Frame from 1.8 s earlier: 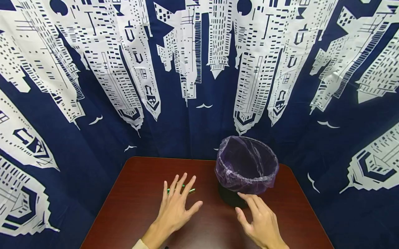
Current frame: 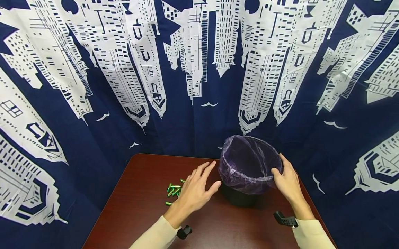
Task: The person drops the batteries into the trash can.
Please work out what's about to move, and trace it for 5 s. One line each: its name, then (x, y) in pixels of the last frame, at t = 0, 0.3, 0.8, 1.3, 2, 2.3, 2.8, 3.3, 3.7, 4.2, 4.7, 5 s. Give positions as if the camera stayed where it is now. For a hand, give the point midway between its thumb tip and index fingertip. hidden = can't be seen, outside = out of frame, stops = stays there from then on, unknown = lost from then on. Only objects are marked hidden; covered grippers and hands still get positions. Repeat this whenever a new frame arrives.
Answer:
black trash can with purple liner: (249, 170) (246, 172) (242, 177) (237, 182) stops
left hand: (223, 171) (225, 170) (224, 170) (219, 176) (217, 177) (217, 177) (216, 177) (214, 176) (205, 172) (193, 175) (184, 186) (181, 195)
right hand: (282, 161) (279, 163) (273, 168) (270, 173) (264, 170) (261, 173) stops

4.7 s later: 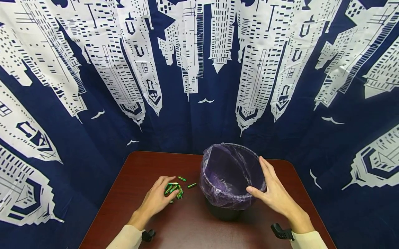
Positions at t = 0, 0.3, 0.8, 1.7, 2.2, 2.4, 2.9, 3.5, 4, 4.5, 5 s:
green battery: (166, 201) (166, 201) (166, 201) (168, 201) (168, 203) (168, 203) (168, 202) (169, 194) (175, 184) (183, 171) (190, 157)
left hand: (181, 184) (178, 192) (176, 200) (174, 202) (174, 205) (174, 205) (173, 204) (174, 195) (181, 185) (188, 173) (195, 158)

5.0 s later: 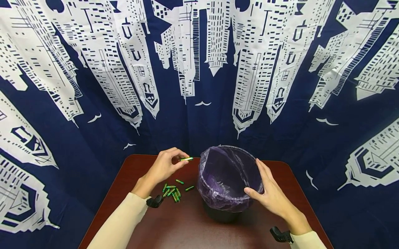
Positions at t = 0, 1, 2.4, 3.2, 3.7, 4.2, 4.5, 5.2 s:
green battery: (187, 159) (209, 141) (238, 145) (230, 194) stops
left hand: (193, 160) (215, 143) (243, 147) (240, 146) (230, 148) (217, 151) (208, 153) (192, 163)

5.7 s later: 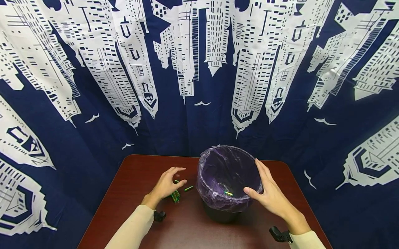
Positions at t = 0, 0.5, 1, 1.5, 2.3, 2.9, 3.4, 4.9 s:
green battery: (188, 188) (188, 188) (188, 188) (188, 188) (189, 189) (188, 183) (185, 175) (190, 148)
left hand: (191, 175) (193, 183) (194, 188) (194, 189) (193, 189) (192, 184) (189, 176) (194, 149)

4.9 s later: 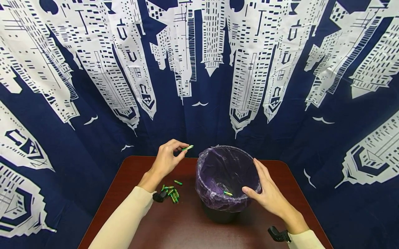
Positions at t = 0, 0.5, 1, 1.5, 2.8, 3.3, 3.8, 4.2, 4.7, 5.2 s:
green battery: (188, 148) (199, 140) (214, 137) (223, 138) (221, 190) stops
left hand: (192, 149) (203, 141) (217, 139) (227, 139) (239, 144) (236, 146) (229, 147) (220, 150) (208, 151) (192, 159)

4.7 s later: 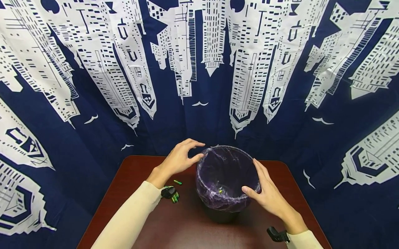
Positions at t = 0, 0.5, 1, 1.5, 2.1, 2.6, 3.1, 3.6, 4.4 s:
left hand: (208, 151) (191, 158) (179, 168) (171, 175) (167, 185) (167, 186) stops

